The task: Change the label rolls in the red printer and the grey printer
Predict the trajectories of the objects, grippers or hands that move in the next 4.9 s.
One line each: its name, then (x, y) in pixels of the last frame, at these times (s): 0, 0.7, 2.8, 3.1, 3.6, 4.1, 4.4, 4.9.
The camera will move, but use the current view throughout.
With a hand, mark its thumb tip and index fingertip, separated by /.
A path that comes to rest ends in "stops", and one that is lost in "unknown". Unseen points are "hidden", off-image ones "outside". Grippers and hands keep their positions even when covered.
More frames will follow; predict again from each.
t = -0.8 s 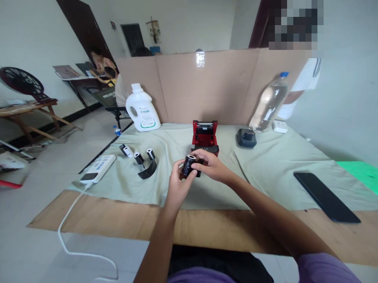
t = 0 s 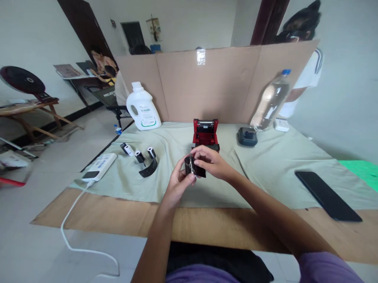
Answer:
black label roll: (191, 165) (183, 167) (149, 142) stops
black label roll with long tail: (152, 153) (152, 153) (152, 153) (152, 151) (171, 139) (198, 131) (206, 138) (205, 140)
left hand: (195, 172)/(190, 156) (179, 167)/(186, 161) (139, 179)/(143, 187) (155, 171)/(162, 180) (168, 152)/(163, 141) (203, 127)/(201, 128) (209, 146)/(202, 134) (202, 160)/(205, 145)
right hand: (194, 162)/(191, 155) (188, 170)/(183, 160) (147, 141)/(144, 138) (147, 150)/(149, 149) (166, 143)/(168, 141) (205, 129)/(198, 124) (213, 137)/(206, 136) (211, 142)/(204, 140)

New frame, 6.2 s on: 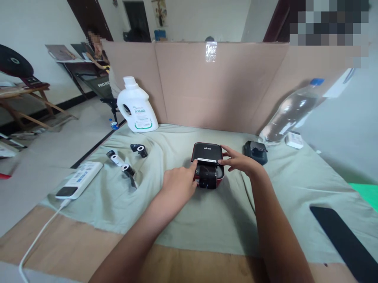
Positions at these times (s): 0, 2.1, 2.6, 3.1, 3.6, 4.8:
red label printer: (208, 164) (147, 135) stops
grey label printer: (255, 152) (255, 152) (254, 152) (216, 169) (213, 175) (213, 175)
left hand: (194, 181)/(195, 161) (143, 147)/(144, 142) (189, 163)/(183, 146) (204, 198)/(204, 181) (201, 195)/(202, 180) (201, 171)/(201, 176)
right hand: (217, 162)/(219, 145) (200, 156)/(206, 148) (245, 156)/(264, 155) (209, 180)/(227, 171) (204, 185)/(224, 176) (204, 186)/(223, 176)

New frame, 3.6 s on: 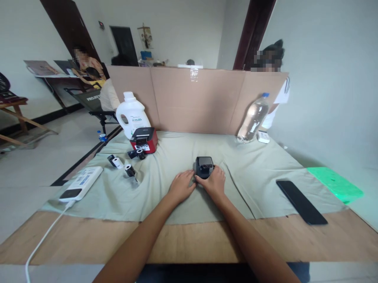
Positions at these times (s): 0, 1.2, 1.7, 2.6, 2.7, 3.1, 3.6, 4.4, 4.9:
left hand: (196, 183)/(196, 172) (194, 165)/(195, 169) (195, 166)/(195, 169) (196, 166)/(194, 169) (196, 166)/(194, 169) (195, 165)/(195, 168) (193, 165)/(197, 160) (197, 156)/(199, 153) (203, 164)/(206, 162)

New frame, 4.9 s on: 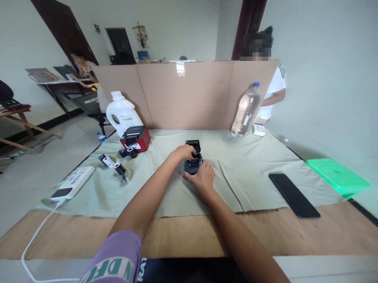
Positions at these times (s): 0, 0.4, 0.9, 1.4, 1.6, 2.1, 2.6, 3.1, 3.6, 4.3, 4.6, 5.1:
black label roll: (119, 169) (119, 169) (119, 169) (120, 166) (121, 165) (168, 149) (194, 157) (194, 160) (195, 157) hidden hidden hidden
thin black label roll: (194, 156) (183, 146) (139, 160) stops
left hand: (193, 160)/(196, 158) (181, 149)/(181, 142) (140, 163)/(138, 156) unknown
right hand: (187, 172)/(201, 164) (188, 172)/(202, 163) (188, 171)/(202, 163) (188, 172)/(202, 163) (188, 172)/(202, 163) (188, 172)/(202, 163) (188, 172)/(202, 162) (200, 166)/(203, 159) (201, 151)/(198, 145) (197, 154)/(196, 152) (198, 156)/(197, 152) (201, 156)/(202, 154)

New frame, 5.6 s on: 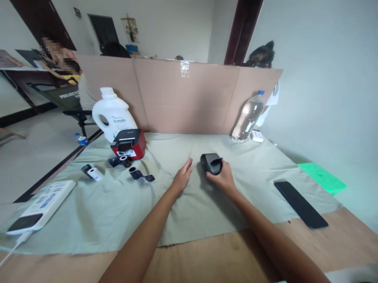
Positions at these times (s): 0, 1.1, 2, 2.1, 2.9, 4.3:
red label printer: (129, 145) (129, 145) (130, 143) (137, 140) (198, 167) (198, 168)
grey label printer: (211, 164) (236, 146) stops
left hand: (191, 167)/(192, 158) (190, 168)/(194, 161) (115, 144)/(116, 143) (123, 141)/(124, 139) (191, 175)/(185, 166) (187, 171)/(185, 173)
right hand: (206, 171)/(215, 160) (230, 150)/(244, 146) unknown

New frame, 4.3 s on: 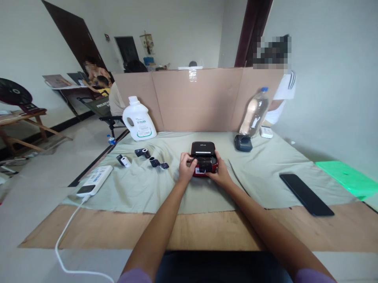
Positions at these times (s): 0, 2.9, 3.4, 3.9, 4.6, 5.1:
red label printer: (204, 159) (200, 147) (202, 149) (203, 152) (203, 155) (203, 155)
thin black label roll: (154, 162) (154, 162) (154, 162) (154, 152) (201, 153) (201, 154)
right hand: (206, 173)/(215, 151) (167, 148)/(167, 147) (155, 148)/(156, 142) (155, 153)/(155, 148) (205, 150)/(202, 150) (208, 152)/(203, 153)

